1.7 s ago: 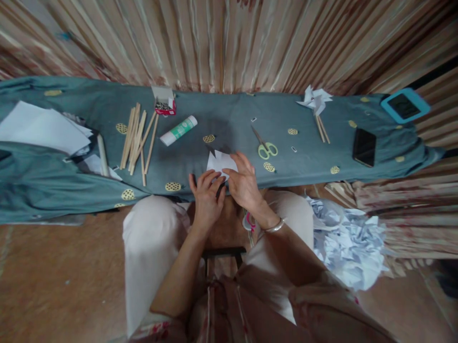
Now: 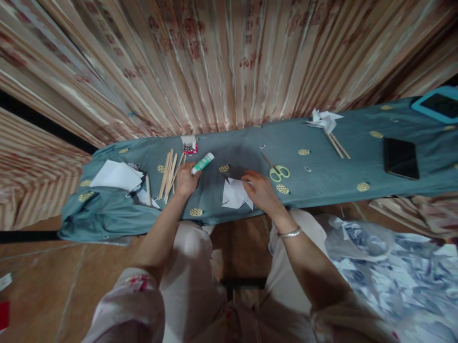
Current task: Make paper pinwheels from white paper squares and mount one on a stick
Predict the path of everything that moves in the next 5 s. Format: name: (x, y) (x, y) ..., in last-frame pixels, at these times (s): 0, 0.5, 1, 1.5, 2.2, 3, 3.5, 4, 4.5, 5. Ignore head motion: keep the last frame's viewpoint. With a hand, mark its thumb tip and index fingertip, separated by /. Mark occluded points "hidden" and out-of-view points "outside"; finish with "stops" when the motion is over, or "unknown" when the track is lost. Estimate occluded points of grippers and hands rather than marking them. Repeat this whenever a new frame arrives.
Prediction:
green and white glue stick: (203, 163) (241, 173) (243, 172) (241, 165) (224, 170) (227, 171) (228, 173) (229, 174) (234, 171) (265, 175)
white glue stick cap: (195, 170) (225, 179) (224, 177) (220, 173) (207, 173) (208, 172) (208, 172) (207, 173) (214, 177) (216, 180)
left hand: (200, 172)/(199, 166) (238, 177)/(235, 174) (236, 176)/(233, 171) (230, 172)/(225, 166) (223, 166)/(222, 167) (225, 167)/(225, 170) (226, 168)/(226, 172) (227, 169)/(227, 171) (235, 175)/(232, 168) (221, 181)/(224, 169)
right hand: (245, 182)/(239, 180) (255, 161)/(247, 161) (258, 164)/(256, 167) (257, 161)/(255, 164) (239, 171)/(237, 176) (241, 174)/(242, 187) (243, 174)/(246, 191) (244, 175)/(242, 193) (246, 169)/(245, 175) (271, 162)/(270, 173)

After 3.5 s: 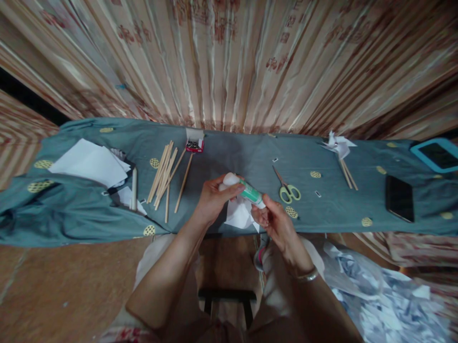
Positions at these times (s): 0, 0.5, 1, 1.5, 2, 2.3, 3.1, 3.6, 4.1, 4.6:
green and white glue stick: (247, 191) (247, 192) (252, 188) (286, 198) (270, 201) (263, 202) (261, 199) (259, 199) (255, 198) (253, 201)
white glue stick cap: (223, 187) (223, 188) (230, 193) (221, 189) (223, 197) stops
left hand: (248, 186)/(242, 188) (250, 188)/(244, 187) (256, 196)/(250, 184) (226, 191)/(231, 177) (242, 224)/(247, 218) (244, 232)/(247, 221) (246, 237)/(250, 219) (247, 236)/(251, 220) (249, 236)/(250, 222) (250, 237)/(248, 223)
right hand: (264, 195)/(259, 212) (264, 196)/(255, 214) (267, 188)/(260, 193) (297, 186)/(289, 197) (258, 206)/(262, 201) (251, 207)/(257, 201) (247, 208)/(255, 206) (246, 206)/(257, 207) (241, 208)/(248, 204) (240, 213)/(246, 206)

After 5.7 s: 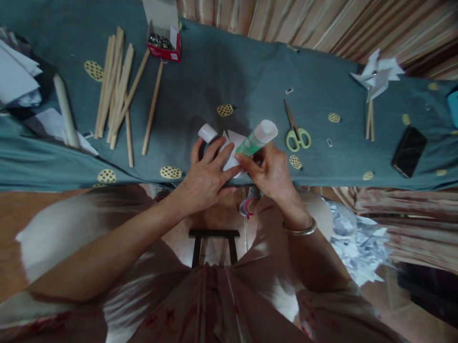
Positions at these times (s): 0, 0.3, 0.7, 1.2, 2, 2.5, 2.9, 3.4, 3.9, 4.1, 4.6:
white paper square with cut corners: (233, 154) (234, 155) (236, 156) (243, 158) stops
green and white glue stick: (255, 139) (259, 137) (259, 136) (299, 127) (273, 124) (263, 116) (256, 116) (256, 115) (256, 120) (253, 123) (236, 124)
white glue stick cap: (208, 133) (208, 133) (208, 133) (211, 135) (208, 134) (215, 110) (205, 102) (213, 106) (223, 114) (224, 120) (206, 128)
left hand: (240, 187)/(243, 171) (239, 186)/(243, 170) (236, 185)/(244, 167) (224, 162)/(229, 142) (210, 142)/(216, 130) (223, 121)/(212, 107) (205, 98)/(204, 98) (217, 108)/(209, 103) (229, 123)/(218, 105) (227, 129)/(218, 112) (224, 136)/(215, 120)
right hand: (236, 154)/(245, 153) (240, 151)/(249, 151) (239, 151)/(251, 152) (309, 110)/(282, 130) (278, 111)/(268, 125) (275, 107)/(269, 117) (264, 113)/(263, 117) (265, 113)/(265, 117) (264, 111)/(257, 119) (263, 115)/(254, 124) (259, 120)/(244, 126)

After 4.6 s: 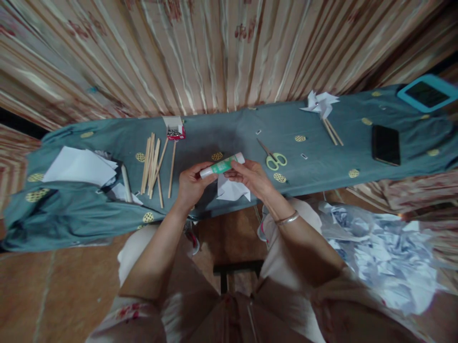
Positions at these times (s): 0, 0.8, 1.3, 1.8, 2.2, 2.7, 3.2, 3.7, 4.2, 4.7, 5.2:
white paper square with cut corners: (233, 188) (236, 183) (234, 181) stops
green and white glue stick: (224, 165) (196, 162) stops
white glue stick cap: (206, 172) (184, 172) stops
left hand: (218, 174)/(212, 165) (222, 190)/(224, 186) (234, 201)/(237, 199) (234, 200)/(237, 199) (234, 201)/(236, 199) (233, 200)/(236, 197) (235, 201)/(238, 197) stops
right hand: (233, 162)/(230, 165) (250, 191)/(242, 185) (241, 192)/(240, 193) (238, 188)/(238, 191) (237, 188)/(238, 191) (236, 187)/(238, 190) (237, 187)/(239, 190) (238, 189)/(239, 188) (238, 189)/(238, 187) (241, 193)/(232, 191) (243, 190)/(232, 188)

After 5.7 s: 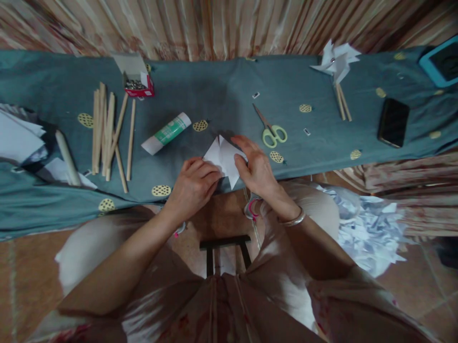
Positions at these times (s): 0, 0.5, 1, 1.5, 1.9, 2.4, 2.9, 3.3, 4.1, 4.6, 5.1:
left hand: (219, 178)/(224, 177) (213, 165)/(216, 163) (230, 173)/(228, 171) (224, 174)/(225, 175) (223, 179)/(227, 177) (226, 180)/(230, 174) stops
right hand: (237, 157)/(229, 140) (240, 155)/(234, 143) (243, 156)/(233, 146) (241, 168)/(233, 163) (237, 169)/(233, 169) (234, 165)/(232, 167) (231, 164)/(230, 168) (229, 164)/(229, 166) (228, 164)/(223, 162) (233, 170)/(220, 167) (235, 166)/(222, 167)

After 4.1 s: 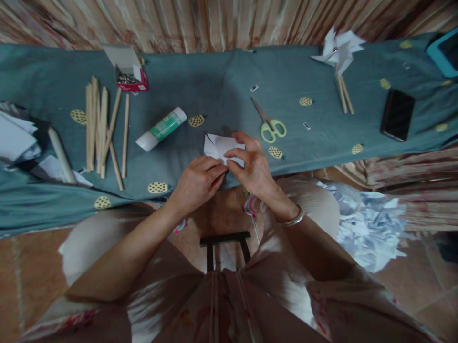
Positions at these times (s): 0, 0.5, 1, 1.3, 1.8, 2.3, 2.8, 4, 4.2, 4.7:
left hand: (224, 174)/(228, 171) (223, 175)/(228, 172) (224, 174)/(228, 170) (224, 173)/(228, 169) (217, 167)/(220, 165) (203, 154)/(209, 153) (223, 168)/(224, 165) (225, 174)/(228, 167) stops
right hand: (225, 160)/(220, 158) (231, 166)/(217, 163) (233, 163)/(219, 164) (240, 157)/(223, 153) (239, 146)/(230, 138) (240, 151)/(231, 146) (238, 157)/(229, 153) (232, 157)/(229, 162) stops

